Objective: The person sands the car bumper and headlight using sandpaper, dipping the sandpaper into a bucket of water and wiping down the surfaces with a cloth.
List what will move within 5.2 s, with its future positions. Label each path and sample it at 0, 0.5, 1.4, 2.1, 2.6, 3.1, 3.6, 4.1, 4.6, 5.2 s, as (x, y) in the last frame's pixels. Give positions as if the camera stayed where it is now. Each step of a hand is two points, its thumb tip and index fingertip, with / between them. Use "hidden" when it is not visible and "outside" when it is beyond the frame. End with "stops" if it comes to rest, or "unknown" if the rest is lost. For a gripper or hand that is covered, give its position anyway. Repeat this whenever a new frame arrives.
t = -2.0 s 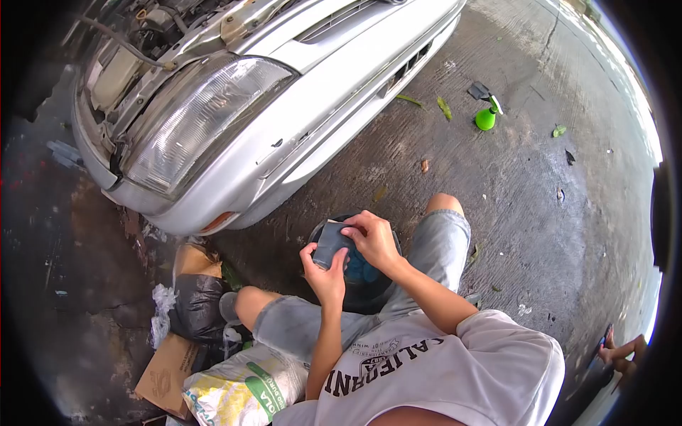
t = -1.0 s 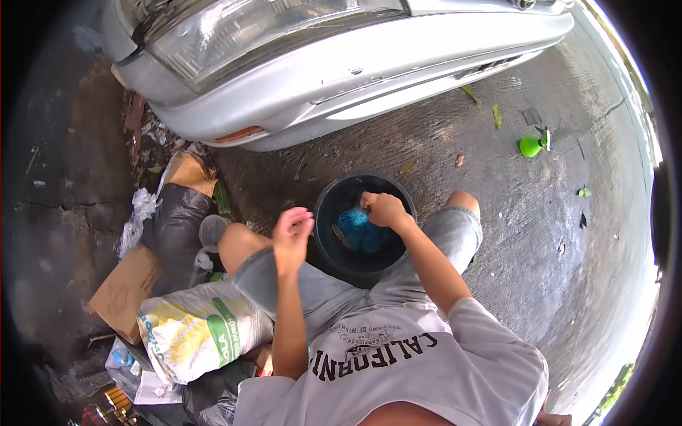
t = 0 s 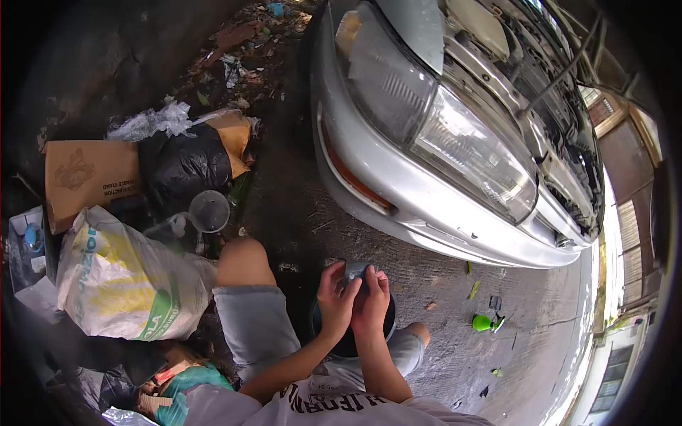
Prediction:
folded dark gray sandpaper: (357, 273) (268, 75) (326, 18) (320, 11) (317, 39) (311, 84) (316, 90) (308, 64) (314, 84) (309, 77)
left hand: (357, 279)/(345, 263) (267, 81)/(262, 64) (324, 17)/(324, 15) (321, 14)/(322, 12) (314, 42)/(319, 46) (312, 91)/(311, 82) (313, 90)/(313, 79) (314, 71)/(320, 67) (315, 94)/(319, 79) (306, 77)/(312, 80)
right hand: (371, 270)/(375, 275) (495, 133)/(496, 124) (486, 78)/(486, 77) (490, 79)/(489, 77) (489, 77)/(488, 77) (499, 86)/(497, 83) (490, 76)/(488, 75) (486, 74)/(487, 77) stops

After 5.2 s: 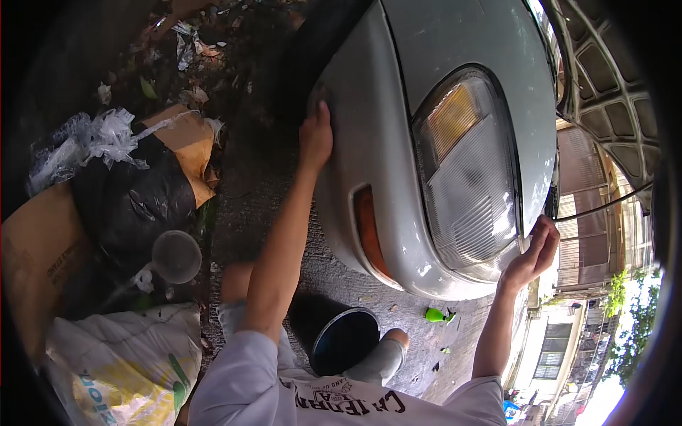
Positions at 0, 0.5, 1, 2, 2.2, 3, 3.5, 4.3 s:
folded dark gray sandpaper: (321, 101) (313, 123) (339, 147) (358, 88) (383, 64) (371, 62) (330, 60) (318, 95)
left hand: (323, 107)/(320, 102) (317, 132)/(311, 125) (339, 153)/(336, 132) (366, 103)/(360, 80) (391, 74)/(387, 56) (383, 66)/(374, 58) (337, 60)/(333, 63) (322, 98)/(316, 89)

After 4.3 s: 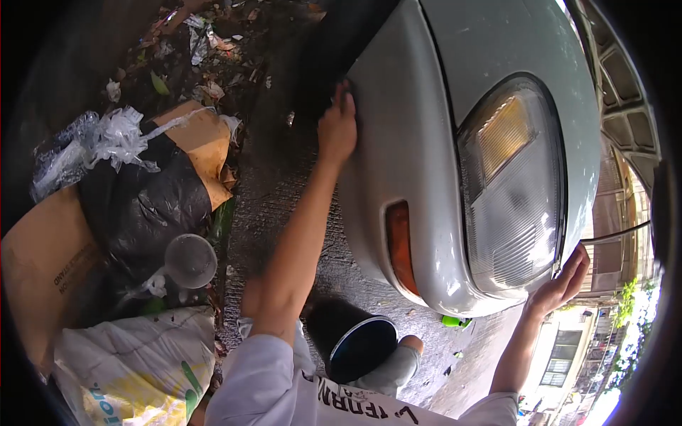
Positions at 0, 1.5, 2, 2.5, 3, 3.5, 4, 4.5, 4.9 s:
folded dark gray sandpaper: (345, 94) (401, 40) (435, 178) (381, 151) (381, 58) (356, 92) (342, 118) (379, 56) (395, 147)
left hand: (350, 97)/(342, 87) (409, 47)/(398, 37) (437, 213)/(447, 173) (383, 164)/(374, 134) (386, 76)/(384, 60) (374, 98)/(372, 80) (348, 113)/(344, 104) (393, 69)/(384, 57) (410, 178)/(395, 145)

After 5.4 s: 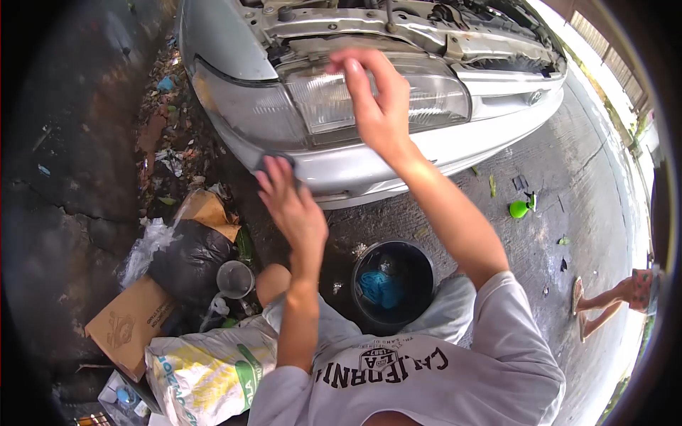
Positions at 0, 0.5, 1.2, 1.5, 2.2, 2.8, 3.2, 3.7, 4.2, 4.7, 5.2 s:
folded dark gray sandpaper: (276, 170) (324, 169) (450, 239) (464, 219) (405, 157) (443, 125) (397, 93) (346, 77) (443, 88) (404, 83) (331, 80)
left hand: (301, 183)/(282, 156) (335, 193)/(338, 156) (450, 252)/(447, 236) (437, 215)/(438, 199) (292, 31)/(278, 43) (282, 32)/(270, 43) (282, 32)/(273, 46) (282, 30)/(272, 45) (279, 28)/(270, 52) (276, 26)/(269, 49) (275, 24)/(269, 55)
right hand: (341, 68)/(331, 63) (514, 224)/(507, 219) (448, 256)/(452, 239) (474, 219)/(471, 210) (403, 191)/(391, 159) (428, 131)/(449, 99) (387, 121)/(399, 76) (327, 105)/(331, 71) (426, 93)/(432, 69) (378, 97)/(385, 66) (310, 109)/(316, 65)

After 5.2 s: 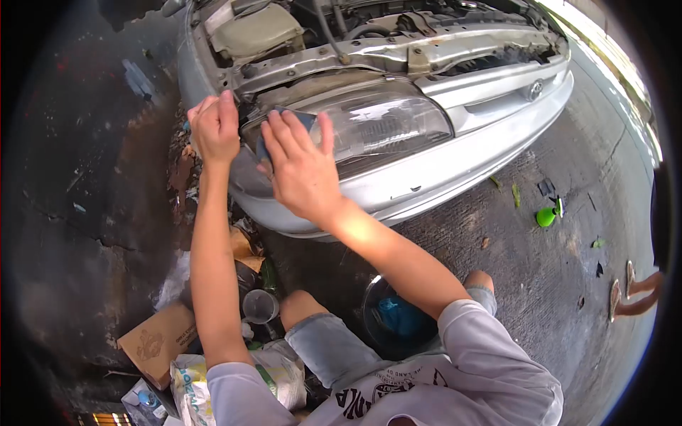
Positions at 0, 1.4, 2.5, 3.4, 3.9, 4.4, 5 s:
folded dark gray sandpaper: (282, 133) (422, 167) (351, 120) (394, 112) (268, 151) (282, 170) (388, 143)
left hand: (227, 92)/(233, 119) (231, 93)/(236, 118) (227, 91)/(232, 120) (220, 91)/(227, 119) (213, 95)/(218, 90) (214, 101)/(217, 84) (214, 103)/(218, 86)
right hand: (270, 163)/(265, 124) (426, 162)/(394, 159) (337, 135)/(345, 101) (366, 127)/(375, 98) (260, 168)/(255, 137) (283, 202)/(269, 162) (347, 146)/(400, 117)

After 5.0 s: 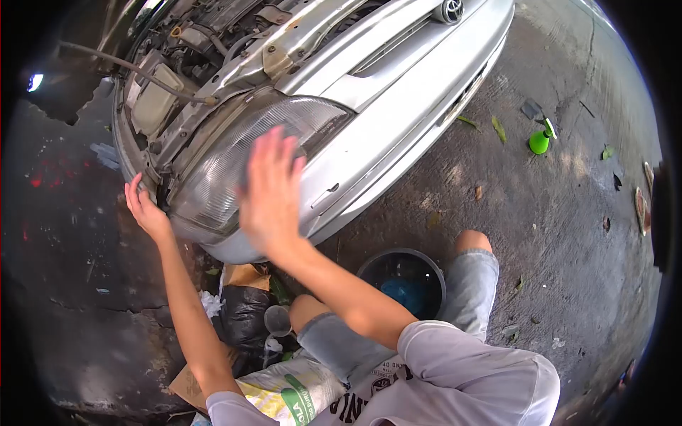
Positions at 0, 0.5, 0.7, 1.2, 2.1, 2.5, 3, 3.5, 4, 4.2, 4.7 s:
folded dark gray sandpaper: (271, 165) (258, 181) (202, 227) (202, 212) (268, 123) (263, 193) (202, 229) (161, 231) (166, 228) (241, 187) (305, 141)
left hand: (141, 190)/(139, 174) (145, 191)/(139, 175) (145, 189)/(139, 175) (146, 191)/(140, 177) (147, 191)/(141, 176) (144, 187)/(146, 180) (135, 177)/(142, 169) (132, 183)/(140, 172) (134, 180)/(142, 176) (132, 178)/(141, 180) (132, 173)/(140, 178)
right hand: (237, 186)/(266, 136) (258, 205)/(244, 162) (215, 246)/(186, 217) (220, 226)/(187, 202) (265, 142)/(254, 109) (279, 212)/(235, 197) (215, 232)/(189, 225) (167, 233)/(149, 220) (187, 241)/(165, 230) (251, 199)/(217, 174) (260, 162)/(284, 117)

